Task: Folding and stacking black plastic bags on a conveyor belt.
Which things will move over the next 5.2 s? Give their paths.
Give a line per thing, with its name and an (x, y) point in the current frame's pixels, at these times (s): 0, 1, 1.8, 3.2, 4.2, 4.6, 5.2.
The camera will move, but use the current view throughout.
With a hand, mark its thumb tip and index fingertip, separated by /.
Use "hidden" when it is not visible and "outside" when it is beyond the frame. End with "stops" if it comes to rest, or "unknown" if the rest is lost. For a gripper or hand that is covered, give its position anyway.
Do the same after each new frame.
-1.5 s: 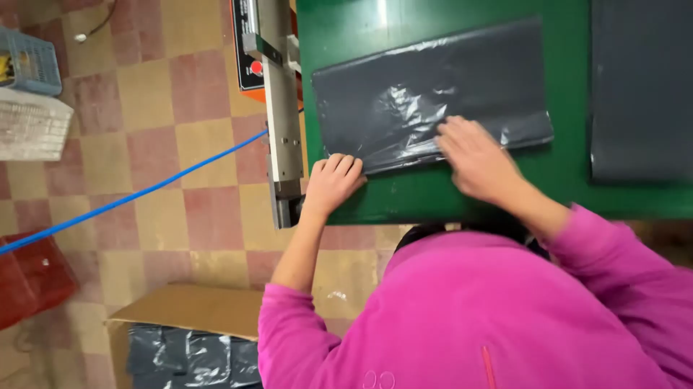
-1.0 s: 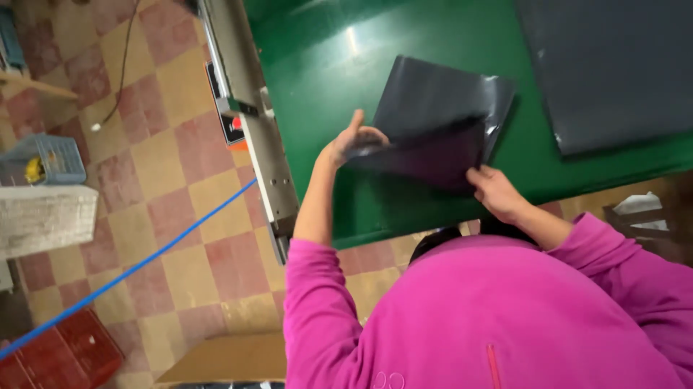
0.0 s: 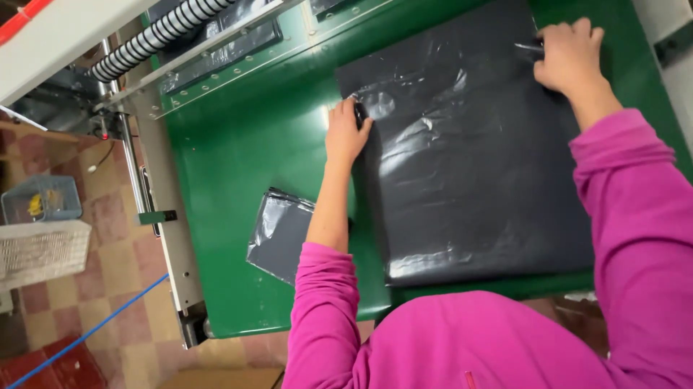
black plastic bag: (290, 236) (290, 236) (290, 236) (290, 236) (296, 341) outside (632, 365)
black plastic bag: (471, 162) (481, 171) (468, 203) (507, 297) (297, 340) (599, 385) (637, 362)
left hand: (370, 119)/(352, 96) (416, 152)/(433, 146) (410, 295)/(400, 272) (380, 327)/(367, 310) (280, 366)/(285, 368) outside outside

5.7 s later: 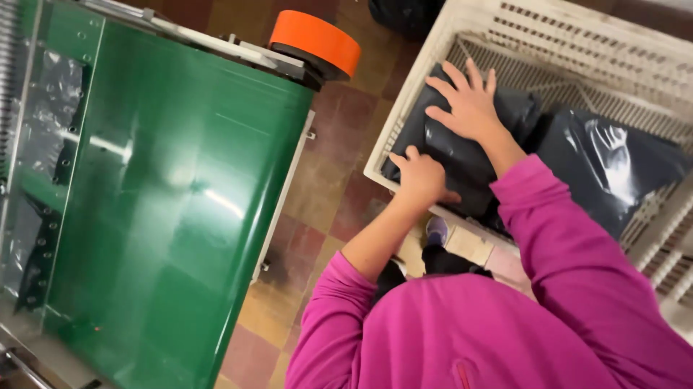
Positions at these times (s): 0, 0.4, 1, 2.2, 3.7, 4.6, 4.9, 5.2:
black plastic bag: (466, 140) (486, 146) hidden hidden hidden hidden hidden hidden
black plastic bag: hidden hidden hidden (108, 298) (143, 253) (155, 251) (138, 278) (131, 286)
black plastic bag: hidden hidden hidden (228, 121) (266, 139) stops
left hand: (456, 199)/(430, 173) (430, 207)/(412, 188) (286, 311)/(295, 308) (133, 354)/(142, 333) (164, 315)/(170, 322) (139, 266)/(162, 243) (130, 304)/(151, 280) (169, 325)/(151, 323)
right hand: (429, 110)/(431, 77) (431, 104)/(441, 74) (306, 194)/(307, 191) (155, 101)/(154, 107) (143, 170)/(134, 150) unknown

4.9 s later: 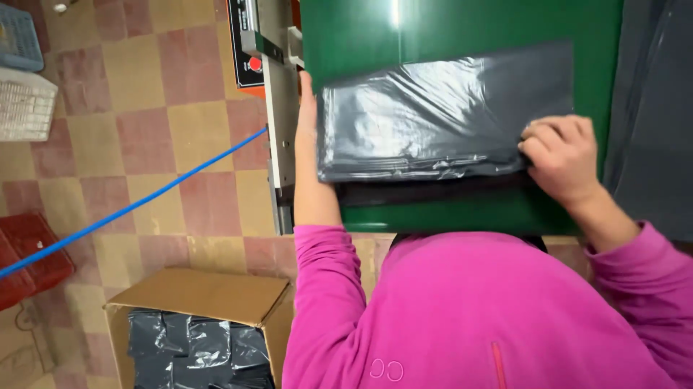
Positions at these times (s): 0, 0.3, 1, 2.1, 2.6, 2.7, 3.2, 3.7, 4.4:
black plastic bag: (444, 119) (454, 132) (481, 137) (412, 137) stops
black plastic bag: (655, 119) (655, 119) (655, 119) (658, 96) (664, 56) (662, 56) (669, 94) (639, 108) (647, 146)
left hand: (304, 70)/(336, 63) (367, 175)/(344, 146) (408, 98)/(414, 110) (587, 32)/outside outside outside (558, 24)/(569, 37) (563, 76)/(546, 65) (662, 170)/(633, 172)
right hand: (530, 144)/(525, 145) (531, 183)/(518, 161) (500, 178)/(494, 175) outside outside outside outside outside (622, 220)/(622, 198)

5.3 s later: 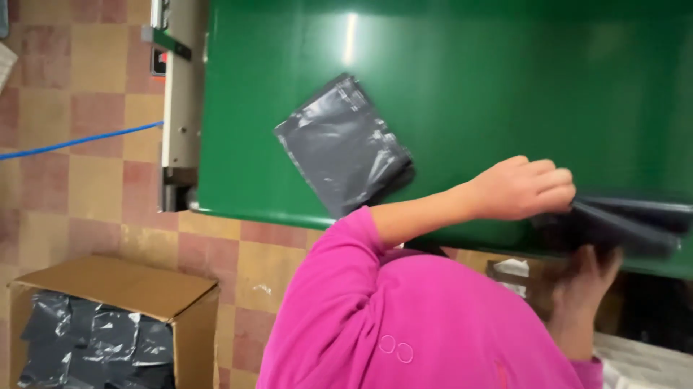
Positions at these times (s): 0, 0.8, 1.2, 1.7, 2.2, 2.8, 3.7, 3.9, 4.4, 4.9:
black plastic bag: (342, 146) (374, 144) (358, 169) (599, 347) (572, 305) (549, 335) hidden hidden hidden hidden
black plastic bag: (617, 225) (371, 134) (364, 162) (617, 360) (586, 313) (563, 344) outside hidden hidden hidden
black plastic bag: hidden hidden hidden hidden hidden hidden (193, 23) (193, 23) (187, 86) outside
black plastic bag: hidden hidden hidden hidden hidden hidden (326, 210) (326, 210) (453, 124) outside
left hand: (559, 204)/(560, 192) (346, 103)/(326, 76) (332, 143)/(329, 121) (595, 317)/(621, 278) (545, 275)/(553, 254) (514, 350)/(554, 304) (346, 221)/(347, 219) (308, 206)/(315, 209) (251, 181)/(267, 181) outside
right hand: (588, 247)/(604, 229) (394, 181)/(435, 162) (375, 166)/(412, 117) (593, 366)/(618, 367) (585, 343)/(608, 349) (579, 291)/(619, 284) (490, 229)/(479, 215) (482, 209)/(464, 203) (492, 210)/(476, 200) outside

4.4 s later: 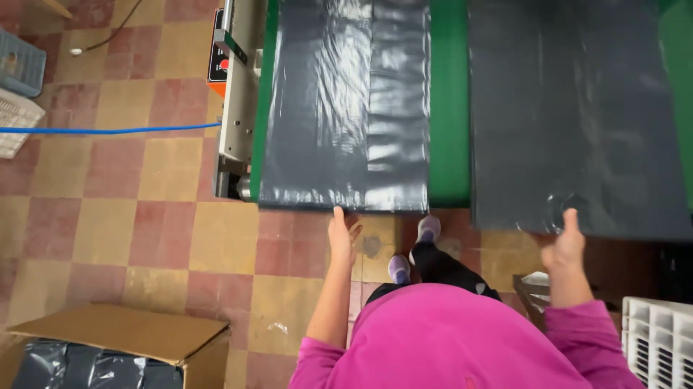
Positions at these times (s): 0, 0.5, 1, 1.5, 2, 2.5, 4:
black plastic bag: (349, 103) outside outside outside (352, 24) outside (408, 89)
black plastic bag: (574, 113) (559, 33) (550, 57) stops
left hand: (337, 209)/(349, 209) (313, 32)/(319, 31) (287, 84)/(263, 78) (297, 126)/(286, 123) (380, 67)/(374, 48) (275, 40)/(320, 46) (355, 100)/(340, 107)
right hand: (576, 209)/(553, 206) outside (425, 105)/(423, 108) (463, 97)/(479, 81) (425, 0)/outside (456, 41)/(456, 35) (439, 138)/(421, 141)

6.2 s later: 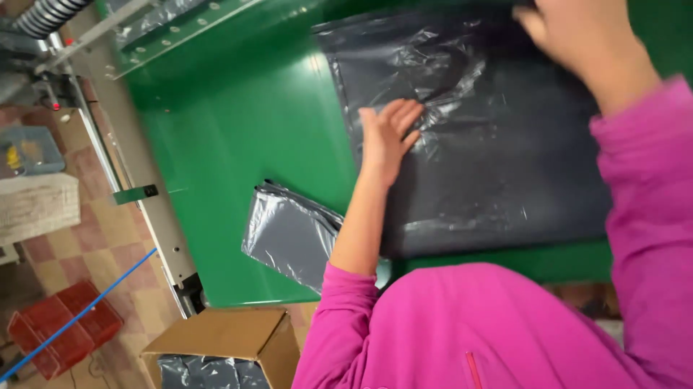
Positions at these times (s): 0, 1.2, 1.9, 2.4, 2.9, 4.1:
black plastic bag: (292, 236) (292, 236) (292, 236) (324, 244) (322, 213) outside
black plastic bag: (476, 130) (484, 233) (516, 220) (291, 252) (296, 228) outside
left hand: (374, 110)/(405, 98) (467, 187)/(453, 208) (472, 192)/(460, 186) (248, 234)/(240, 231) (277, 198)/(252, 184) outside

